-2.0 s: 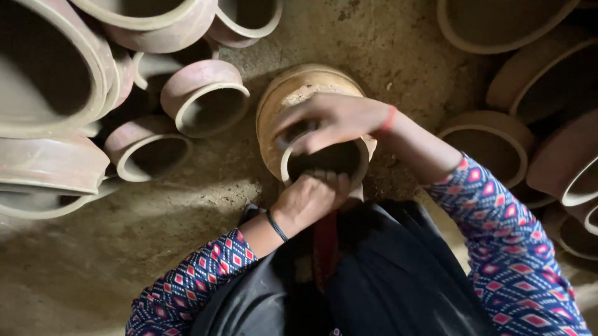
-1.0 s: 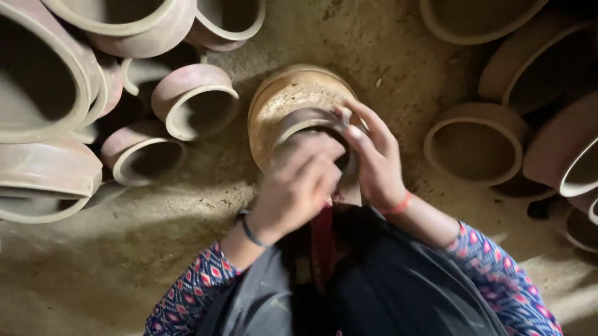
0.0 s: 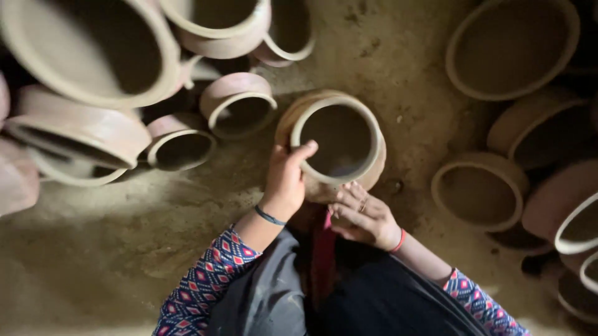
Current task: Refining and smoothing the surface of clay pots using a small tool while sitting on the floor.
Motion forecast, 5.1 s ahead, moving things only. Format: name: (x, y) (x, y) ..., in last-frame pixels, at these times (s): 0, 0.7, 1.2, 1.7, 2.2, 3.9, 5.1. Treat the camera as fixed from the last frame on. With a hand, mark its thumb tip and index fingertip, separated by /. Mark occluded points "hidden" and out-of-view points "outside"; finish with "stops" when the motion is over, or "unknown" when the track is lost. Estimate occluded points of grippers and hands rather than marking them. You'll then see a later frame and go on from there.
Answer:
small smoothed clay pot: (338, 145) (14, 33) (28, 34) hidden hidden hidden hidden
small ring-shaped scraping tool: hidden hidden hidden hidden hidden (354, 191) (406, 125)
left hand: (313, 146)/(305, 118) (2, 32)/outside (119, 74)/(110, 37) (340, 200)/(353, 168) (345, 209)/(351, 174) unknown
right hand: (339, 223)/(340, 199) (339, 218)/(338, 194) (340, 219)/(340, 194) (339, 210)/(344, 191) (353, 202)/(352, 197) (353, 198)/(344, 180) (402, 126)/(399, 112)

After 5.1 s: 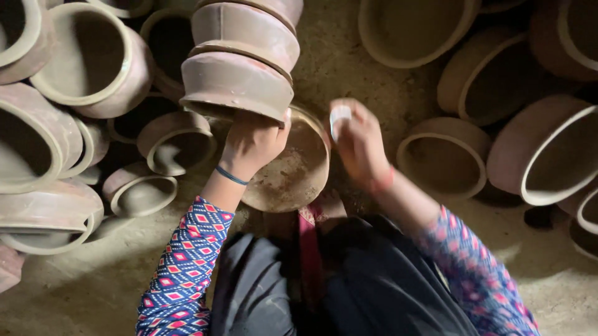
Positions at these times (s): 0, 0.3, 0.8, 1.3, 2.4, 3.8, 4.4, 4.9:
small ring-shaped scraping tool: (340, 121) hidden hidden hidden (359, 66) (375, 110) (349, 153) (312, 219)
rough clay pot with mould seam: (237, 89) (246, 92) (281, 115) (279, 151) (231, 194) (235, 190) (265, 178) (271, 185)
stack of nested clay pots: (247, 28) (253, 31) (267, 38) (295, 45) (303, 42) (335, 50) (322, 55) (322, 55)
left hand: (289, 115)/(287, 107) (299, 119)/(297, 109) (326, 150)/(325, 137) (290, 200)/(298, 175) (236, 238)/(236, 206) (236, 230)/(240, 194) (215, 170)/(240, 155) (239, 187)/(254, 166)
right hand: (337, 123)/(329, 111) (300, 63)/(285, 60) (305, 71)/(292, 67) (325, 65)/(306, 61) (356, 67)/(357, 59) (379, 107)/(380, 101) (335, 180)/(348, 122) (301, 244)/(305, 188)

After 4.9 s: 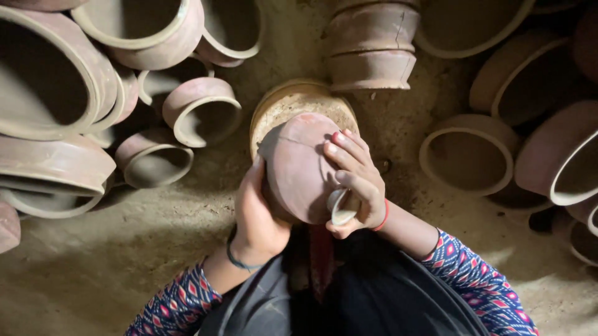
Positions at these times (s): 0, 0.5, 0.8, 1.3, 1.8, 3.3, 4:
small ring-shaped scraping tool: (344, 205) (353, 153) (360, 118) (371, 202) (379, 189) hidden (396, 222)
rough clay pot with mould seam: (301, 168) (337, 190) (313, 170) (316, 186) (322, 194) (364, 214) (358, 184)
left hand: (266, 168)/(282, 148) (353, 259)/(335, 238) (291, 180)/(315, 158) (287, 209)/(320, 156) (355, 256)/(369, 231) (343, 254)/(368, 235) (321, 166)/(361, 173)
right hand: (329, 230)/(341, 173) (349, 118)/(318, 121) (366, 138)/(357, 86) (369, 229)/(365, 158) (389, 213)/(371, 141) (366, 146)/(339, 142) (379, 239)/(397, 168)

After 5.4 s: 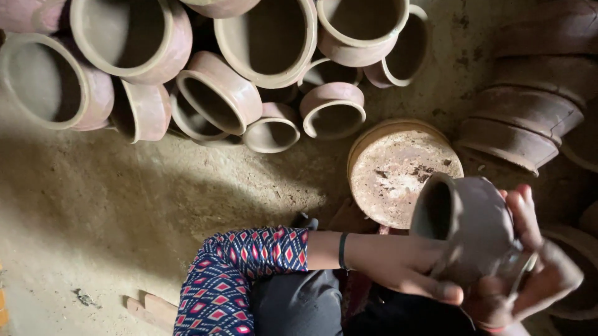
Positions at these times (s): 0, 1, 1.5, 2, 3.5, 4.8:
small ring-shaped scraping tool: (517, 271) (466, 294) (512, 240) (514, 239) (564, 306) outside
rough clay pot with mould seam: (464, 233) (450, 229) (448, 239) (419, 215) (409, 200) (448, 212)
left hand: (451, 291)/(440, 292) (423, 213)/(450, 238) (423, 316)/(444, 296) (388, 208)/(424, 207) (370, 224)/(406, 198) (452, 161)/(477, 179)
right hand: (483, 275)/(530, 236) (442, 291)/(485, 263) (495, 232)/(481, 193) (506, 245)/(523, 200) (581, 313)/(561, 263) outside

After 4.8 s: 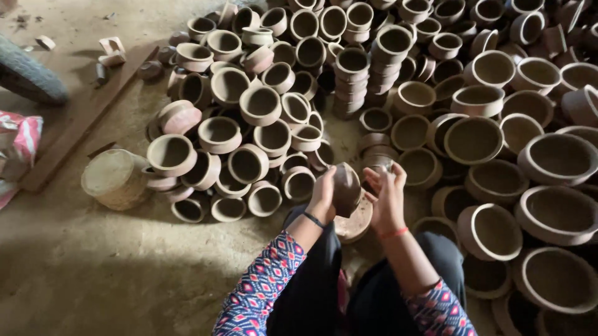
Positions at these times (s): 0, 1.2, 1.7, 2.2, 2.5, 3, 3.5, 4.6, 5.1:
small ring-shaped scraping tool: (381, 170) hidden hidden hidden hidden hidden hidden hidden (400, 203)
rough clay pot with mould seam: (345, 189) (391, 188) (400, 200) (412, 172) (410, 197) (438, 165) (427, 166) (378, 232) (375, 244)
left hand: (335, 168)/(345, 172) (259, 221)/(264, 212) (261, 218)/(267, 207) (270, 217)/(275, 204) (270, 220)/(276, 204) (263, 225)/(266, 205) (360, 226)/(362, 193) (326, 207)/(354, 202) (366, 235)/(353, 244)
right hand: (386, 170)/(390, 163) (417, 167)/(400, 157) (429, 177)/(411, 167) (445, 218)/(427, 207) (449, 228)/(430, 216) (444, 221)/(424, 212) (456, 172)/(433, 165) (415, 201)/(394, 193) (393, 209)/(392, 192)

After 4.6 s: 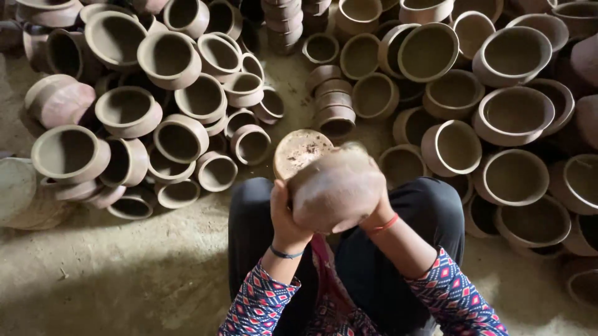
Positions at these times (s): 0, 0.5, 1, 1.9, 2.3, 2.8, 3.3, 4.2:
small ring-shaped scraping tool: hidden (352, 157) (329, 205) (331, 207) (330, 205) (330, 201) (330, 206) (365, 199)
rough clay pot with mould seam: (336, 191) (334, 207) (320, 211) (324, 210) (324, 209) (321, 200) (311, 205) (295, 191)
left hand: (274, 180)/(304, 166) (321, 200)/(312, 212) (301, 190)/(333, 197) (311, 196)/(329, 202) (306, 194)/(328, 203) (323, 234)/(327, 197) (336, 227)/(321, 198) (318, 220)/(294, 193)
right hand: (368, 150)/(346, 146) (345, 165)/(342, 146) (322, 209)/(333, 178) (316, 212)/(331, 181) (324, 211)/(331, 178) (323, 218)/(325, 179) (329, 220)/(323, 181) (358, 213)/(367, 171)

